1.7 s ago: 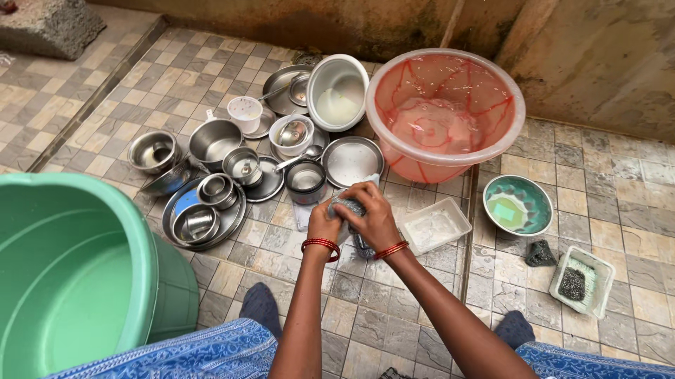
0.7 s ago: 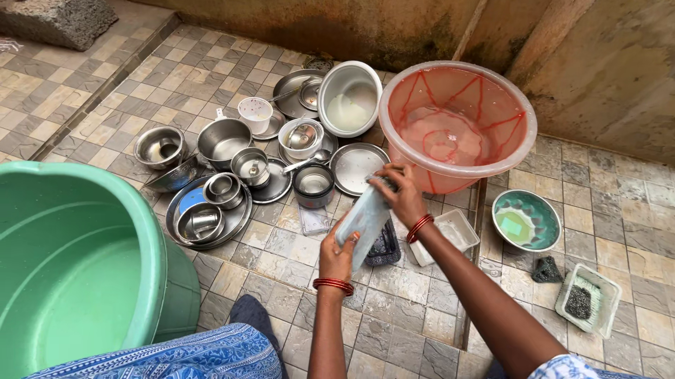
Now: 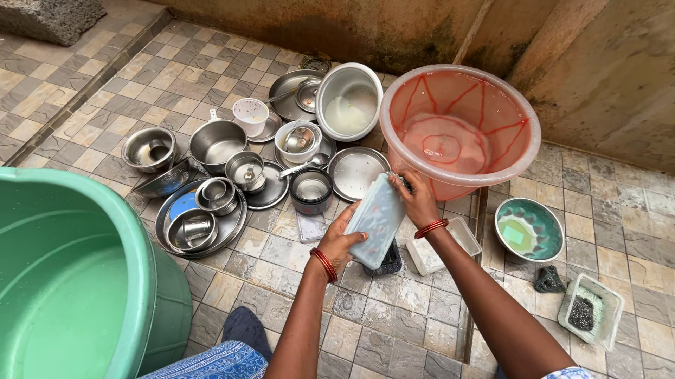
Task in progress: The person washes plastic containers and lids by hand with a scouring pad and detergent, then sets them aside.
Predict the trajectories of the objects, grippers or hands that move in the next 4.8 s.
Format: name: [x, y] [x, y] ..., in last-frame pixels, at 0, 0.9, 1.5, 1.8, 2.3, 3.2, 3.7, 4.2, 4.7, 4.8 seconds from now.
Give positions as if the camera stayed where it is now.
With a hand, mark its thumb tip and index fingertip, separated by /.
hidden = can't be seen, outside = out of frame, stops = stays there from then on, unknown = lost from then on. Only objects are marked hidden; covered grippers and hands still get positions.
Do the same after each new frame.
pale blue translucent rectangular lid: [376, 220] [368, 235] [365, 216] [347, 211] [352, 222] [344, 213] [353, 210] [356, 219] [354, 214] [358, 218]
soapy grey-green scouring pad: [402, 183] [368, 196] [384, 185] [367, 191] [373, 194] [379, 206] [334, 217] [340, 229] [386, 212] [376, 212]
left hand: [366, 236]/[365, 206] [363, 230]/[365, 216] [354, 226]/[354, 215] [332, 216]/[335, 209] [329, 217]/[335, 216] [326, 219]/[327, 211] [316, 213]/[325, 214] [319, 220]/[333, 218] [336, 220]/[329, 214] [340, 229]/[314, 228]
right hand: [389, 182]/[390, 179] [368, 198]/[365, 185] [369, 195]/[367, 184] [360, 201]/[361, 189] [369, 196]/[369, 187] [373, 213]/[376, 207] [328, 231]/[321, 213] [333, 238]/[333, 216] [372, 209]/[377, 207] [363, 209]/[369, 209]

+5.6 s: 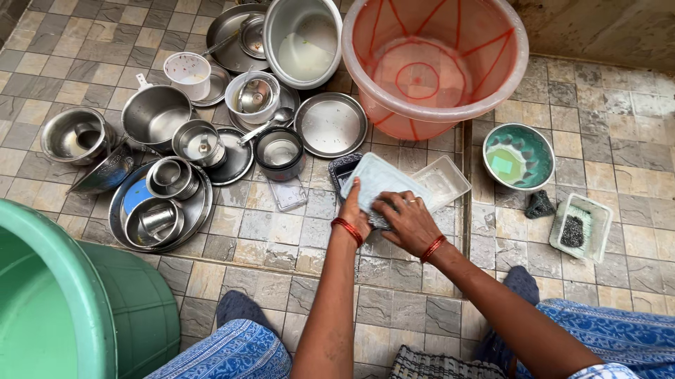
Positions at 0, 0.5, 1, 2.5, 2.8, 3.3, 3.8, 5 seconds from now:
pale blue translucent rectangular lid: [386, 187] [444, 190] stops
black rectangular plastic container: [351, 185] [355, 185] [332, 174] [317, 177] [323, 171] [309, 165] [317, 198] [353, 236]
soapy grey-green scouring pad: [382, 214] [429, 197] [329, 185] [333, 195] [337, 194] [326, 190] hidden [350, 195]
left hand: [352, 178]/[367, 184] [359, 200]/[330, 194] [314, 187]/[299, 172] [313, 200]/[304, 192] [315, 197]/[306, 191] [314, 185]/[292, 192] [331, 205]/[309, 196] [326, 195]/[304, 183]
right hand: [382, 235]/[374, 206] [420, 207]/[438, 192] [338, 197]/[334, 191] [335, 195]/[336, 185] [345, 193]/[339, 188] [319, 199]/[312, 186] [342, 209]/[340, 205] [353, 230]/[336, 203]

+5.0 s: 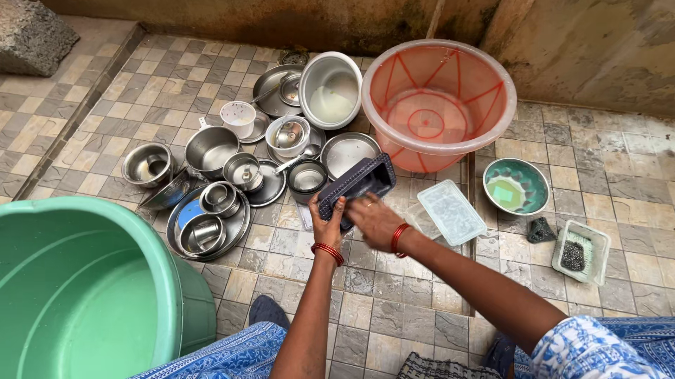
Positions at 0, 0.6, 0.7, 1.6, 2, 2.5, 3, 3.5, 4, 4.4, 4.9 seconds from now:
black rectangular plastic container: [356, 189] [348, 207] [349, 189] [340, 183] [341, 194] [338, 197] [343, 203] [337, 195] [335, 182] [346, 180] [349, 198]
soapy grey-green scouring pad: [361, 200] [362, 215] [355, 205] [346, 189] [342, 181] [326, 183] [328, 182] [339, 171] [338, 197] [338, 219] [358, 212]
left hand: [341, 199]/[323, 190] [342, 199]/[325, 182] [344, 199]/[314, 178] [342, 197]/[338, 200] [335, 189]/[334, 208] [324, 198]/[315, 194] [325, 197]/[316, 191] [331, 193]/[317, 174] [330, 187]/[317, 171] [334, 182]/[325, 168] [343, 186]/[333, 176]
right hand: [363, 230]/[349, 206] [371, 222]/[358, 212] [363, 217]/[354, 207] [354, 225]/[351, 219] [348, 202]/[346, 197] [329, 199]/[321, 182] [332, 203]/[324, 190] [343, 191]/[343, 184] [340, 221]/[336, 218] [340, 229]/[336, 224] [366, 217]/[356, 217]

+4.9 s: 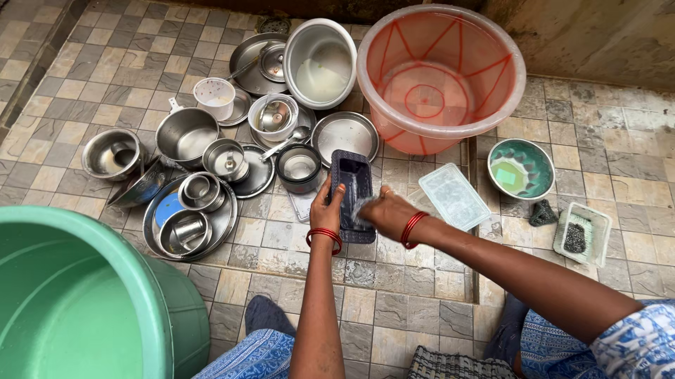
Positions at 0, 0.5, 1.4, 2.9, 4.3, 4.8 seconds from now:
black rectangular plastic container: [353, 196] [361, 205] [361, 205] [369, 219] [345, 197] [349, 200]
soapy grey-green scouring pad: [364, 211] [343, 153] [378, 174] [373, 180] [345, 204] [337, 193]
left hand: [347, 183]/[334, 172] [354, 195]/[343, 176] [364, 200]/[350, 175] [352, 191]/[336, 177] [317, 179]/[304, 184] [312, 178]/[306, 179]
right hand: [374, 215]/[362, 215] [364, 161]/[351, 156] [373, 174]/[387, 167] [378, 185]/[371, 172] [352, 209]/[348, 203] [344, 212]/[334, 201]

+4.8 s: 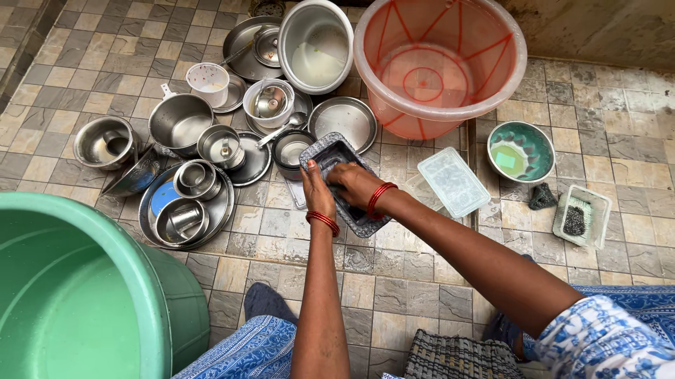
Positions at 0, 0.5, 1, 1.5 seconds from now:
black rectangular plastic container: [345, 184] [334, 184] [333, 170] [338, 177]
soapy grey-green scouring pad: [332, 177] [320, 162] [318, 160] [343, 206]
left hand: [307, 162]/[300, 164] [310, 158]/[296, 162] [298, 155]/[288, 156] [324, 152]/[313, 150]
right hand: [339, 196]/[329, 185] [325, 176]/[315, 163] [318, 168]/[312, 156] [357, 225]/[341, 214]

